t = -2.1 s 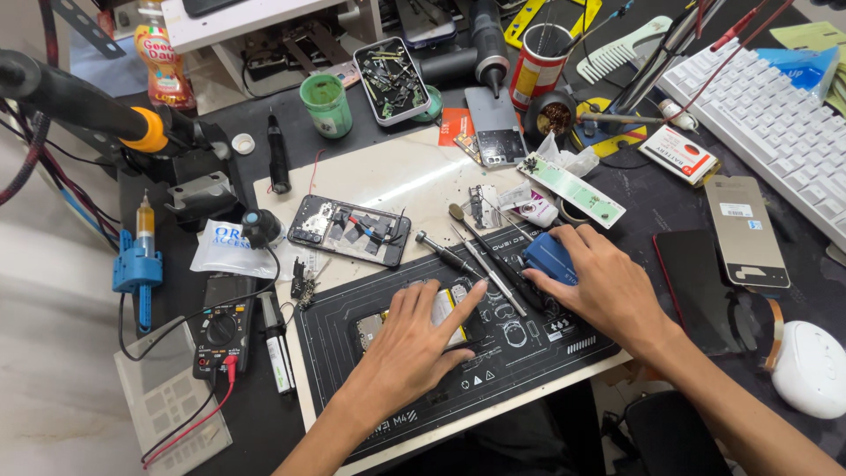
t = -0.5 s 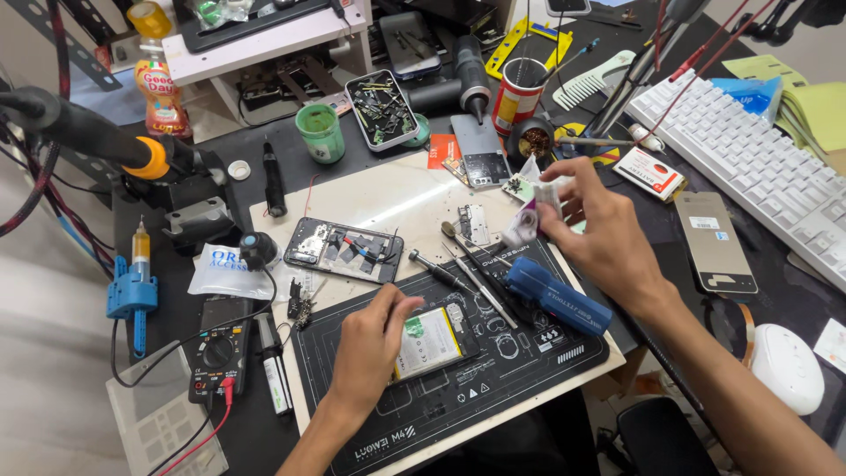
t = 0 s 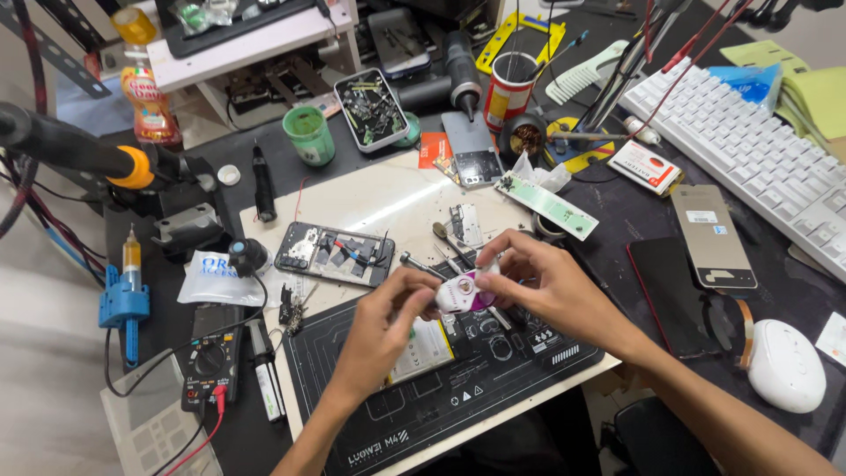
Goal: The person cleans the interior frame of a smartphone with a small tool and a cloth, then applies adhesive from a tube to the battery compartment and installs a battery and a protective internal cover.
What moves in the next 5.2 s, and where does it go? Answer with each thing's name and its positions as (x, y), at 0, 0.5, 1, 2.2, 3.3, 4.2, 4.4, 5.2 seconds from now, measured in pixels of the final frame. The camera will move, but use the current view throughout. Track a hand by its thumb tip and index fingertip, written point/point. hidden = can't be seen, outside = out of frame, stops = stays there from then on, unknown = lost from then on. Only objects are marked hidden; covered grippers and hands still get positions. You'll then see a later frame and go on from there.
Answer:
white and purple glue tube: (465, 291) (442, 317) (443, 311) (447, 318) (460, 298) (464, 316) (465, 317) (464, 305)
black glue tube cap: hidden (399, 309) (401, 303) hidden (424, 299) hidden hidden hidden
left hand: (431, 295)/(440, 290) (395, 289)/(409, 296) (403, 306)/(412, 296) (404, 310)/(411, 301) (422, 313)/(426, 286) (429, 324)/(430, 306) (434, 325)/(433, 307) (431, 309)/(420, 325)
right hand: (484, 286)/(484, 272) (472, 335)/(463, 323) (469, 337)/(455, 320) (466, 350)/(459, 332) (467, 319)/(450, 288) (479, 304)/(464, 326) (478, 303)/(465, 327) (463, 323)/(453, 311)

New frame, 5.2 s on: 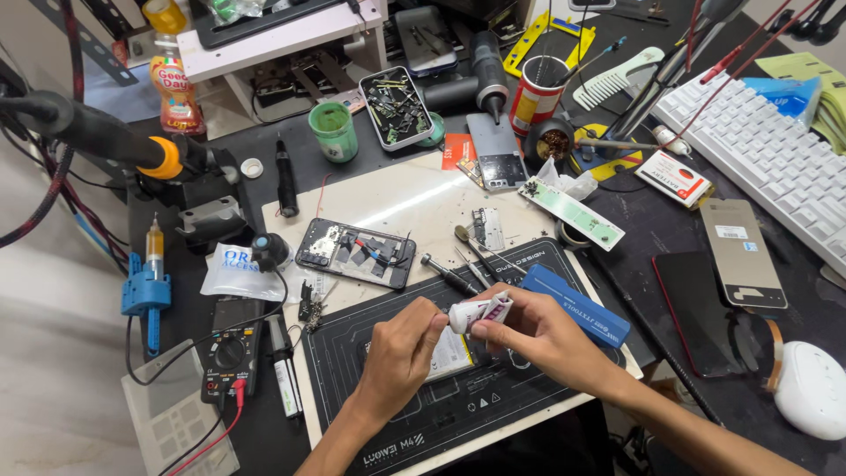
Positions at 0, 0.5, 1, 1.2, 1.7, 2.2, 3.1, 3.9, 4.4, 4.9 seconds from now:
white and purple glue tube: (478, 312) (483, 300) (491, 297) (501, 280) (481, 313) (485, 316) (483, 341) (507, 297) (512, 282) (522, 278)
black glue tube cap: hidden (439, 306) (414, 302) (404, 300) (379, 296) stops
left hand: (444, 315)/(432, 330) (435, 319)/(434, 319) (401, 289)/(393, 317) (384, 288)/(375, 279) (443, 327)/(444, 313) (433, 321)/(436, 320) (430, 320)/(434, 324) (412, 314)/(424, 309) (384, 294)/(397, 319) (381, 291)/(369, 300)
right hand: (478, 331)/(466, 318) (481, 324)/(470, 298) (487, 319)/(477, 285) (497, 300)/(491, 276) (480, 336)/(474, 317) (481, 334)/(473, 312) (488, 362)/(484, 323) (507, 311)/(503, 305) (514, 296)/(502, 292) (526, 290)/(514, 284)

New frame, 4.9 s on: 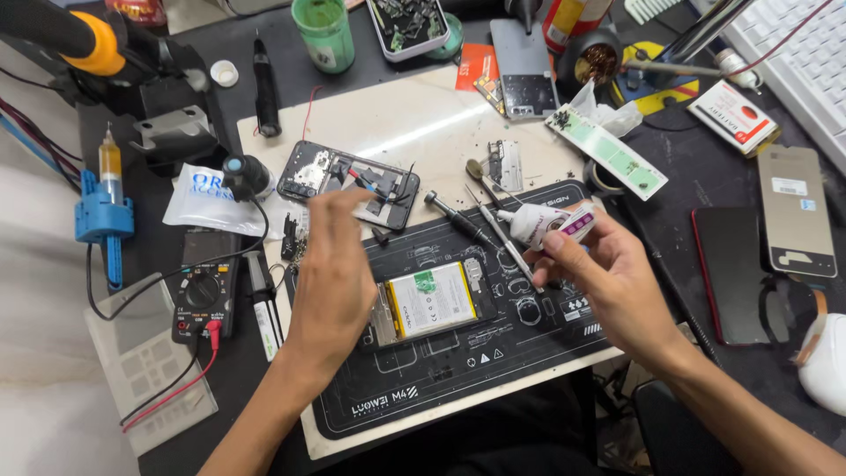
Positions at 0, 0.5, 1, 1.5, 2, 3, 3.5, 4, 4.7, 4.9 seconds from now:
white and purple glue tube: (547, 225) (554, 218) (558, 211) (569, 205) (561, 212) (527, 257) (511, 276) stops
open smartphone with white and yellow battery: (428, 300) (428, 300) (428, 300) (456, 319) (424, 301) (449, 326) (458, 361) stops
left hand: (383, 228)/(369, 238) (456, 337)/(434, 247) (457, 329)/(440, 242) (462, 316)/(443, 290) (429, 267)/(469, 280) (461, 293)/(469, 235) (472, 310)/(498, 300) (472, 311)/(498, 306) (470, 311)/(500, 309) (471, 308)/(503, 321)
right hand: (552, 239)/(536, 231) (561, 231)/(543, 221) (565, 225)/(549, 217) (574, 213)/(553, 211) (566, 219)/(545, 212) (518, 279)/(504, 236) (521, 286)/(493, 248) stops

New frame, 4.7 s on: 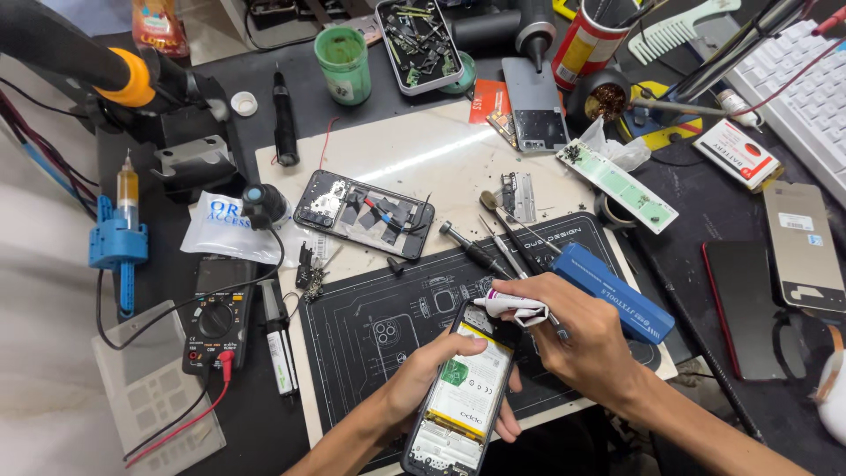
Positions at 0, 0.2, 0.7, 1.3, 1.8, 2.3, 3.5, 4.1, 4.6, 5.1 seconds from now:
left hand: (476, 341)/(506, 337) (477, 338)/(508, 349) (477, 338)/(509, 353) (476, 339)/(509, 352) (474, 340)/(507, 350) (474, 339)/(508, 351) (477, 336)/(511, 379) (475, 336)/(508, 373) (472, 335)/(509, 363) (468, 331)/(507, 362)

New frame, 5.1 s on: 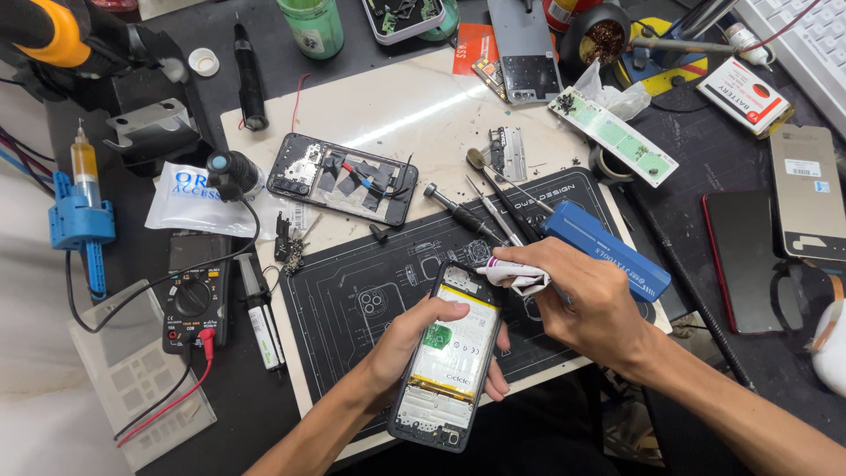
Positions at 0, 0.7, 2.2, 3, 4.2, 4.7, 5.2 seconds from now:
left hand: (461, 303)/(502, 333) (456, 303)/(499, 333) (448, 295)/(497, 330) (442, 291)/(492, 327) (451, 298)/(497, 326) (443, 291)/(494, 325) (440, 288)/(495, 320)
right hand: (533, 284)/(502, 247) (540, 282)/(507, 247) (535, 289)/(505, 256) (547, 286)/(514, 250) (544, 279)/(512, 244) (550, 281)/(517, 242) (550, 282)/(517, 244)

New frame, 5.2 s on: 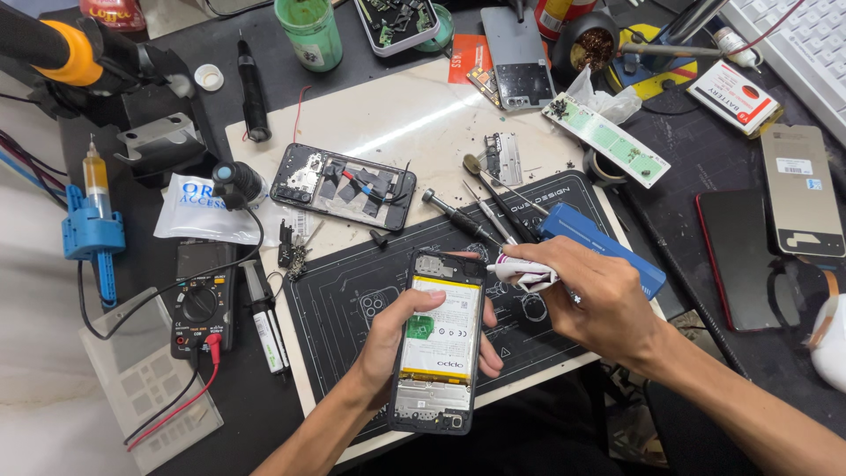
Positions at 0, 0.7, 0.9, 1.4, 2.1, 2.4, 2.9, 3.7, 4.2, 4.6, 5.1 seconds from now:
white and purple glue tube: (525, 272) (523, 277) (522, 280) (518, 284) (517, 291) (514, 296) (513, 302) (505, 311) (503, 316) (500, 321) (497, 328)
open smartphone with white and yellow battery: (439, 342) (439, 340) (440, 339) (438, 337) (437, 339) (435, 336) (436, 330) (428, 319) (425, 313) (417, 307) (411, 300)
left hand: (438, 289)/(493, 320) (432, 288)/(488, 310) (434, 288)/(490, 315) (434, 287)/(489, 311) (428, 286)/(471, 261) (426, 282)/(465, 252) (420, 282)/(458, 253) (414, 270)/(469, 279) (406, 264)/(464, 272) (397, 260)/(451, 262) (390, 254)/(442, 247)
right hand: (547, 281)/(513, 245) (547, 287)/(510, 250) (546, 290)/(510, 254) (542, 293)/(505, 260) (543, 298)/(505, 265) (545, 302)/(503, 270) (540, 309)/(500, 275) (532, 316)/(493, 283) (530, 320)/(489, 288) (527, 325)/(484, 294) (531, 332)/(481, 300)

